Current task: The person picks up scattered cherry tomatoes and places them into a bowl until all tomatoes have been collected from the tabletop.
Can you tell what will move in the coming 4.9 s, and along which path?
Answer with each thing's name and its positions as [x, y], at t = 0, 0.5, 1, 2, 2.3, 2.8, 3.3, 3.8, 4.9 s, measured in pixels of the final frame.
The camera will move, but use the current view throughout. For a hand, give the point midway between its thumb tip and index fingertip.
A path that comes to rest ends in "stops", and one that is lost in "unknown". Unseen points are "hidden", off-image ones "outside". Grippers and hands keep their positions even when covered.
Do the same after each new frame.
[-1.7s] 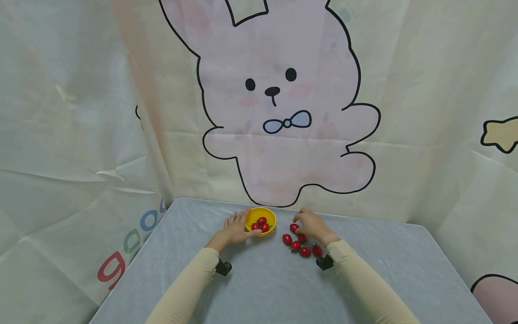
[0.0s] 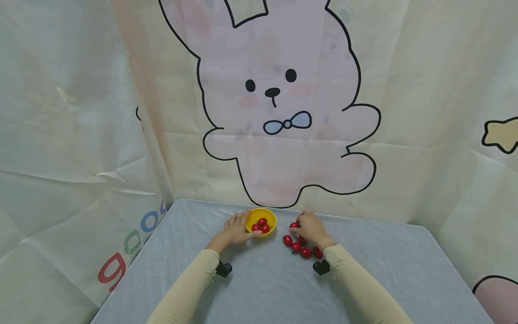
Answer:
red cherry tomato: [295, 227] [295, 227] [295, 227] [292, 221] [289, 215] [280, 210] [269, 213] [264, 217] [262, 221]
right hand: [298, 230] [298, 231] [297, 230] [296, 225] [292, 220] [283, 214] [272, 217] [266, 220] [265, 224]

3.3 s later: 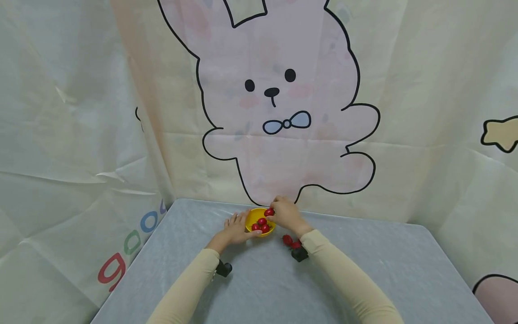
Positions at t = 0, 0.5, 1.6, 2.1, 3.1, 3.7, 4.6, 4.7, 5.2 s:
red cherry tomato: [269, 212] [263, 217] [262, 221] stops
right hand: [272, 216] [266, 220] [265, 224] [265, 219] [288, 222] [291, 231] [289, 241] stops

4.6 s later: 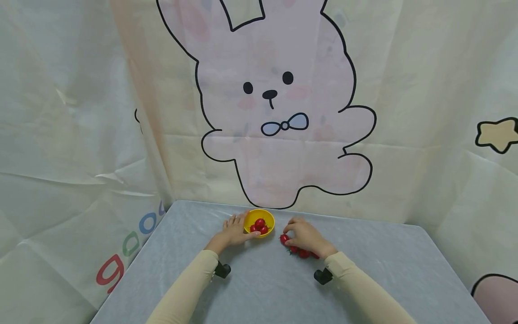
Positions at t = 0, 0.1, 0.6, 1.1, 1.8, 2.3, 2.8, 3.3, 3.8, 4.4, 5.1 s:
red cherry tomato: [285, 238] [285, 238] [285, 238] [284, 235] [283, 220] [275, 216] [269, 215] [268, 216] [266, 222] stops
right hand: [287, 241] [287, 242] [286, 241] [286, 239] [285, 225] [277, 220] [271, 219] [270, 219] [271, 220] [274, 219] [291, 234]

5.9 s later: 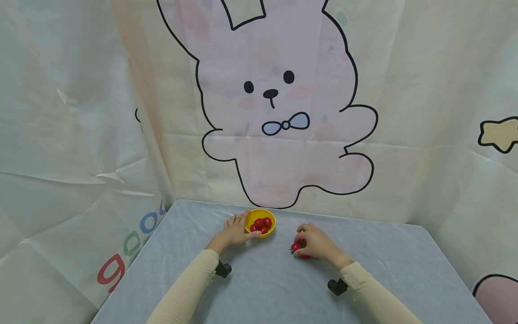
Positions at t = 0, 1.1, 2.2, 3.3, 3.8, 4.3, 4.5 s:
red cherry tomato with green stem: [295, 248] [294, 244] [294, 244] [293, 243] [289, 236] [279, 225] [274, 222]
right hand: [298, 252] [297, 249] [297, 248] [296, 248] [292, 241] [282, 229] [277, 225]

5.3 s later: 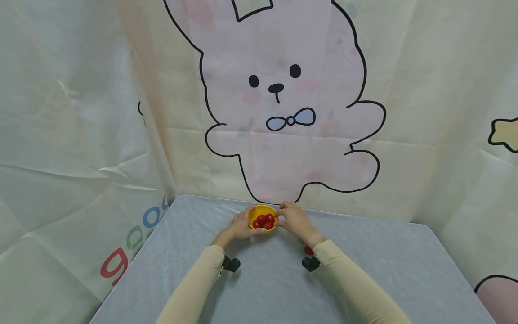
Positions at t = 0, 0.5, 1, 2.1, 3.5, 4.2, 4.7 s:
red cherry tomato: [305, 239] [305, 239] [305, 239] [305, 239] [302, 232] [298, 232] [296, 231]
right hand: [278, 222] [278, 223] [278, 220] [301, 224] [309, 237] [302, 235] [301, 236]

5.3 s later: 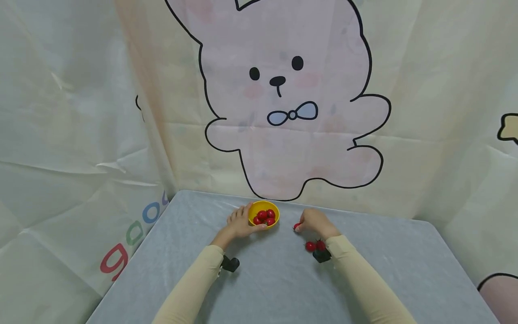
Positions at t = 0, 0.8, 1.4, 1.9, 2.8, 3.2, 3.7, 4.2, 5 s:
red cherry tomato: [297, 227] [297, 227] [297, 227] [296, 228] [297, 229] [296, 226] [293, 218] [284, 208] [267, 204]
right hand: [304, 232] [304, 232] [303, 233] [304, 233] [304, 235] [302, 234] [299, 224] [288, 213] [272, 208]

